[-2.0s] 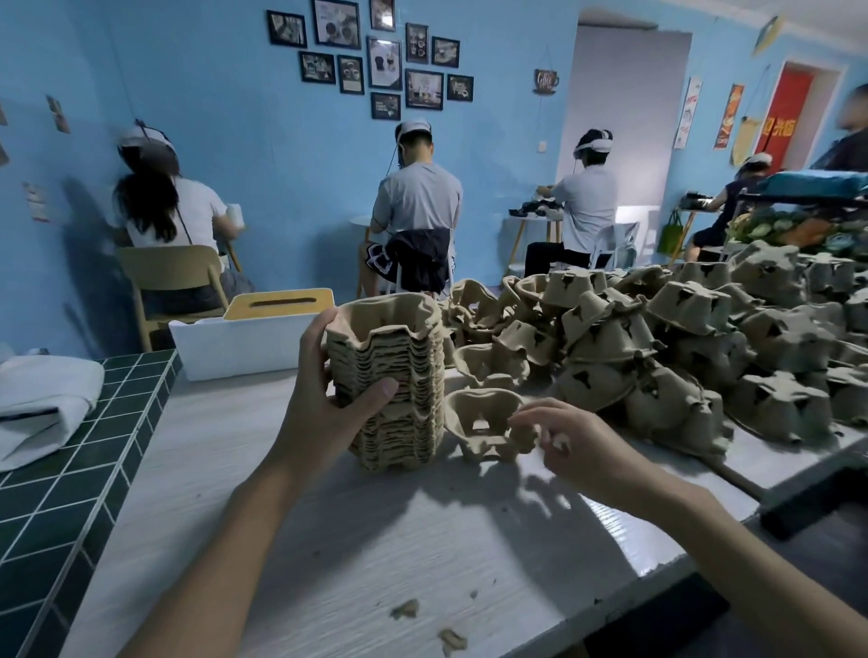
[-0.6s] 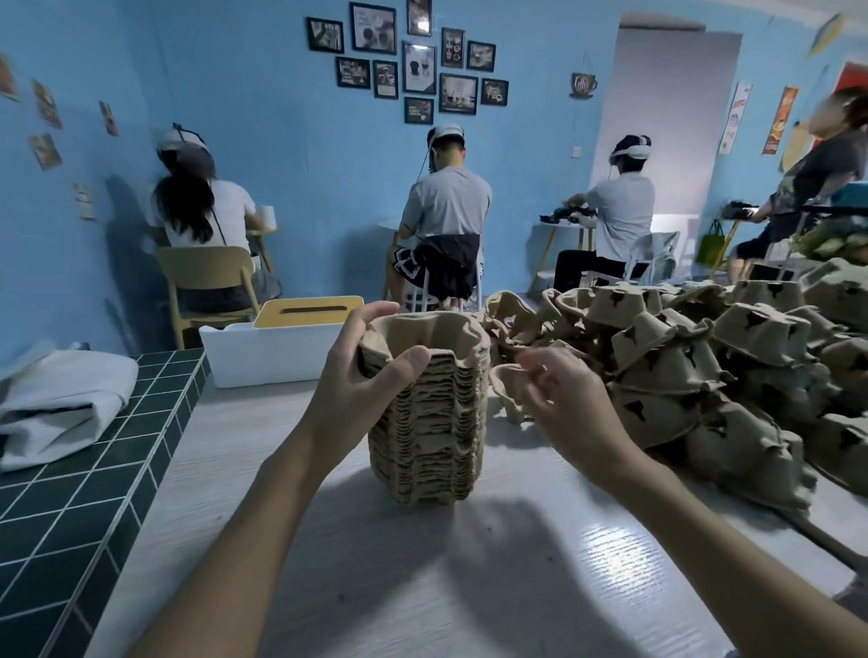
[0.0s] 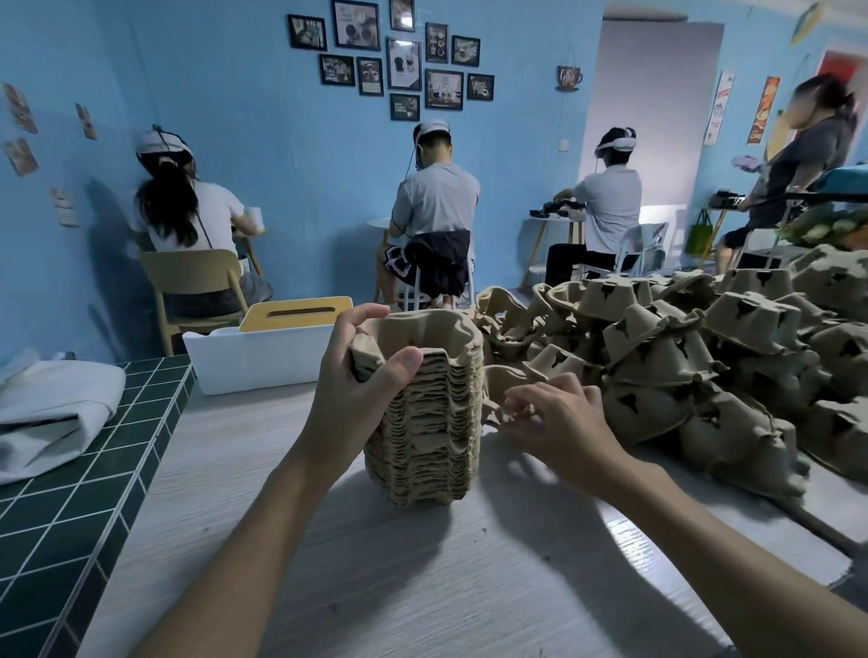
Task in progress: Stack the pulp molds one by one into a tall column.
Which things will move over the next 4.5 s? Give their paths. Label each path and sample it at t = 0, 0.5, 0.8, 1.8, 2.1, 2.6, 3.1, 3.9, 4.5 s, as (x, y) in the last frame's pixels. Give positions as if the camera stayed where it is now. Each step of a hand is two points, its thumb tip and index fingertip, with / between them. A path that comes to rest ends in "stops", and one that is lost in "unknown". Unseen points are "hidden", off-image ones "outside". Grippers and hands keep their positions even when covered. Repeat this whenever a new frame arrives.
tall stack of pulp molds: (422, 407) (430, 409) (442, 414) (443, 408) (443, 409) (445, 408) (446, 408) (445, 408) (443, 415)
brown pulp mold: (510, 393) (513, 318) (454, 279) hidden hidden hidden hidden hidden hidden
brown pulp mold: (559, 365) (559, 365) (559, 365) (540, 405) (533, 413) (528, 394) (533, 400) (554, 310) (428, 311)
left hand: (417, 356)/(398, 319) (426, 354)/(393, 302) (444, 365)/(388, 293) (439, 363)/(416, 327) (440, 363)/(416, 324) (438, 364)/(416, 324) (440, 362)/(415, 323) (439, 364)/(415, 325) (446, 372)/(376, 289)
right hand: (497, 424)/(501, 401) (542, 341)/(534, 335) (499, 306)/(482, 302) (546, 416)/(541, 384) (539, 413)/(535, 384) (543, 385)/(530, 395) (575, 415)/(529, 362) (590, 302)/(598, 310) (472, 301)/(467, 311)

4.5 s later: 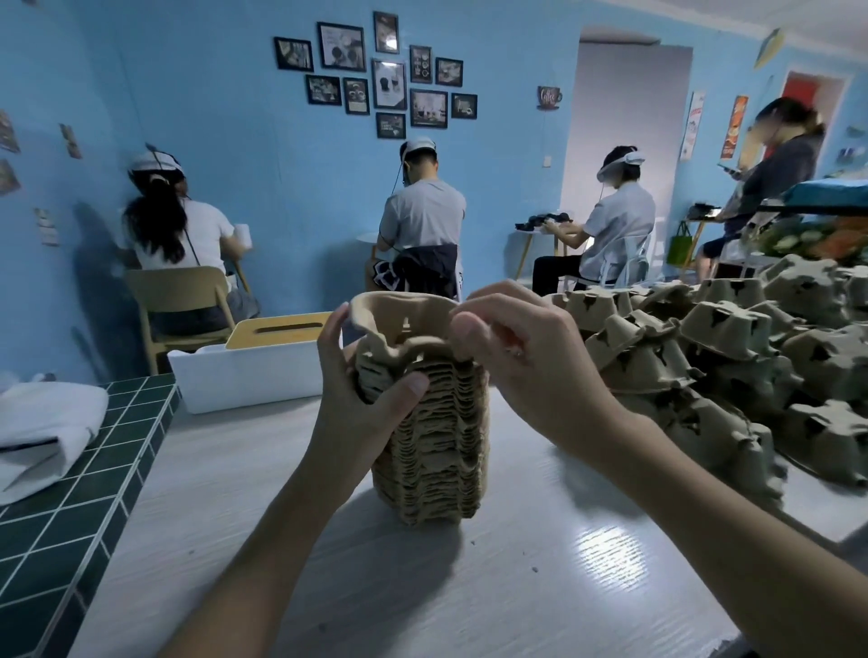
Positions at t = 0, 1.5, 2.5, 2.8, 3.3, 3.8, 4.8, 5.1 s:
tall stack of pulp molds: (429, 427) (373, 382) (374, 384) (375, 385) (375, 384) (373, 391) (374, 382) (373, 381)
brown pulp mold: hidden (453, 381) (456, 394) (462, 380) (468, 385) (380, 283) hidden hidden
left hand: (431, 385)/(361, 305) (372, 353)/(344, 308) (371, 355)/(345, 312) (371, 355)/(344, 311) (371, 355)/(345, 315) (380, 358)/(315, 290) (363, 339)/(345, 312) (363, 337)/(345, 309)
right hand: (454, 316)/(450, 325) (444, 377)/(453, 353) (435, 392)/(464, 378) (455, 396)/(462, 381) (459, 382)/(463, 387) (430, 283)/(423, 279) (463, 355)/(464, 335) (469, 353)/(463, 341)

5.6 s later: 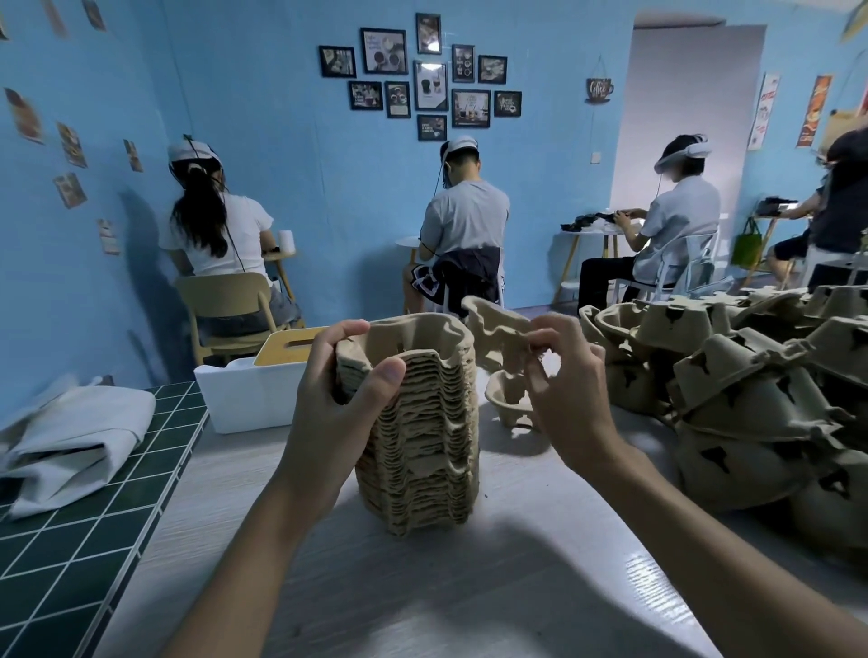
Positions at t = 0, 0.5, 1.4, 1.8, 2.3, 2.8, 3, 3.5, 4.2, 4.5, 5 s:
tall stack of pulp molds: (415, 423) (414, 431) (417, 421) (418, 423) (416, 421) (416, 421) (416, 421) (411, 423) (412, 416) (407, 409) (407, 407)
brown pulp mold: (502, 334) (411, 305) hidden hidden hidden hidden hidden hidden hidden hidden hidden
brown pulp mold: (513, 400) (513, 400) (520, 396) (517, 402) (516, 403) (515, 398) (514, 302) (392, 304) hidden hidden hidden
left hand: (402, 366)/(381, 329) (403, 370)/(352, 304) (399, 362)/(380, 321) (400, 361)/(379, 320) (397, 362)/(379, 322) (399, 362)/(379, 321) (401, 362)/(370, 310) (397, 363)/(322, 292) (406, 376)/(366, 317) stops
right hand: (525, 356)/(525, 327) (451, 323)/(435, 291) (521, 409)/(513, 390) (554, 397)/(536, 391) (514, 407)/(509, 396) (514, 408)/(514, 418) (538, 332)/(531, 322) (478, 323)/(439, 305) (487, 332)/(476, 328) (492, 360)/(506, 339) (499, 348)/(502, 343)

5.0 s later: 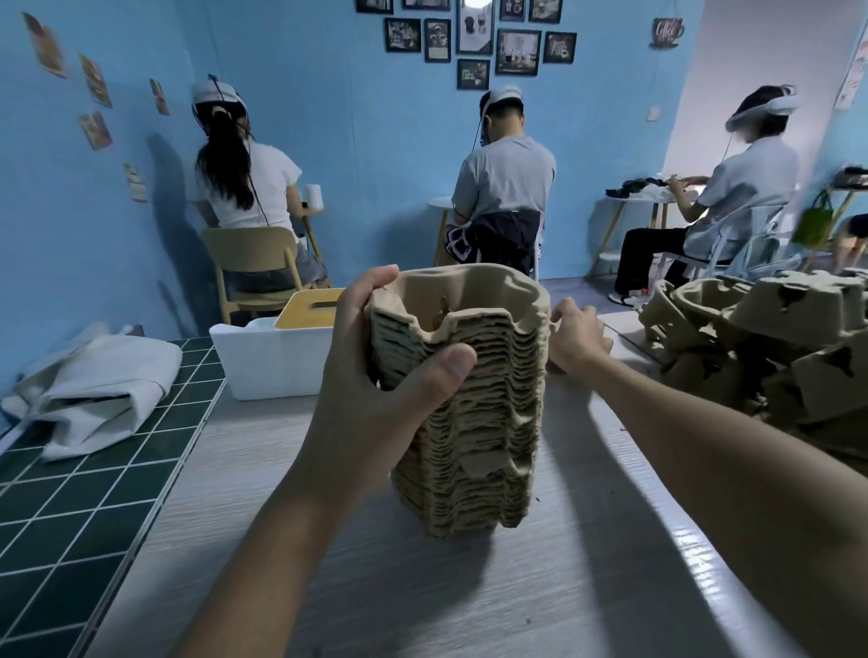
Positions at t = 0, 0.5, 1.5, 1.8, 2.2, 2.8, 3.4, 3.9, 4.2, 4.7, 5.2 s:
tall stack of pulp molds: (464, 400) (474, 426) (528, 484) (642, 511) (751, 514) (719, 510) (649, 458) (627, 452) (629, 454) (596, 461) (567, 477)
brown pulp mold: (556, 342) (585, 441) (768, 493) outside outside hidden hidden hidden hidden hidden hidden
brown pulp mold: hidden hidden hidden hidden hidden hidden (759, 434) (691, 413) (696, 438) (705, 515) (721, 521)
left hand: (467, 361)/(412, 274) (478, 366)/(422, 283) (531, 411)/(460, 303) (671, 444)/(572, 318) (806, 440)/(671, 301) (757, 473)/(624, 284) (685, 420)/(581, 295) (662, 416)/(569, 295) (659, 421)/(572, 297) (628, 422)/(543, 295) (590, 433)/(514, 302)
right hand: (551, 323)/(555, 318) (591, 483)/(581, 410) (760, 549)/(766, 526) outside outside (842, 418)/(745, 307) (736, 505)/(725, 436) (734, 457)/(705, 406) (722, 460)/(726, 478) (740, 508)/(755, 549) (698, 538)/(707, 543)

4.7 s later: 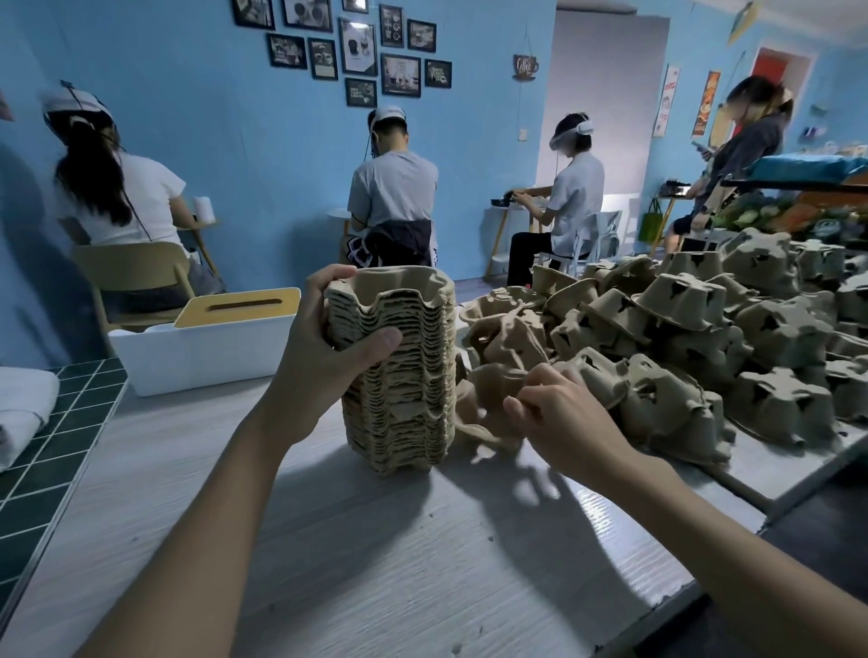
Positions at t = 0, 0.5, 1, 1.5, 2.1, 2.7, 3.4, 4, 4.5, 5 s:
tall stack of pulp molds: (396, 369) (376, 379) (372, 380) (367, 375) (366, 376) (368, 375) (367, 377) (366, 376) (367, 372) (365, 368)
brown pulp mold: (488, 410) (492, 408) (499, 288) (367, 283) hidden hidden hidden hidden hidden hidden
brown pulp mold: (513, 342) (513, 342) (513, 342) (513, 342) (502, 356) (483, 380) (452, 248) (327, 274) hidden hidden
left hand: (401, 340)/(364, 277) (377, 345)/(343, 282) (373, 349)/(340, 275) (377, 341)/(305, 250) (358, 311)/(347, 277) (357, 312)/(346, 278) (356, 312)/(332, 257) (361, 307)/(299, 236) (365, 316)/(341, 282) (359, 321)/(339, 282)
right hand: (504, 400)/(518, 425) (479, 420)/(487, 424) (512, 321)/(509, 310) (456, 285)/(410, 260) (503, 381)/(504, 369) (474, 418)/(480, 386) (491, 268)/(477, 260) (433, 293)/(388, 276) (467, 382)/(472, 364) (468, 375)/(478, 366)

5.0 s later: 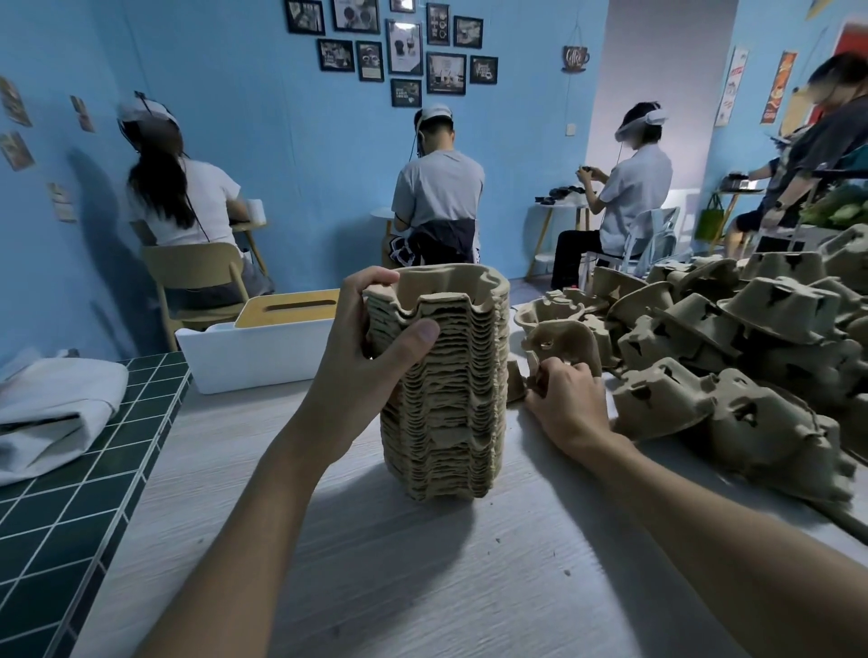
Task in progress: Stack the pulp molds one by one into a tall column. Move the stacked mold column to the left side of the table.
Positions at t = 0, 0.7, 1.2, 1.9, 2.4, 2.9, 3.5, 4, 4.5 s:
tall stack of pulp molds: (441, 381) (441, 383) (442, 380) (306, 348) (203, 350) (199, 349) (177, 350) stops
brown pulp mold: (563, 351) (485, 211) (437, 280) hidden hidden hidden hidden hidden hidden
brown pulp mold: (515, 383) (515, 383) (515, 383) (515, 383) (515, 383) (515, 383) (475, 386) (471, 403) (533, 366)
left hand: (433, 329)/(407, 286) (449, 328)/(395, 262) (444, 345)/(397, 281) (298, 388)/(247, 320) (184, 382)/(143, 329) (179, 384)/(144, 348) (418, 387)/(417, 384) (470, 400)/(473, 389) (603, 396)/(616, 413)
right hand: (529, 384)/(539, 375) (542, 225)/(526, 213) (500, 314)/(511, 267) (320, 375)/(336, 307) (207, 371)/(235, 313) (213, 381)/(241, 333) (489, 377)/(482, 339) (497, 395)/(491, 368) (622, 431)/(646, 387)

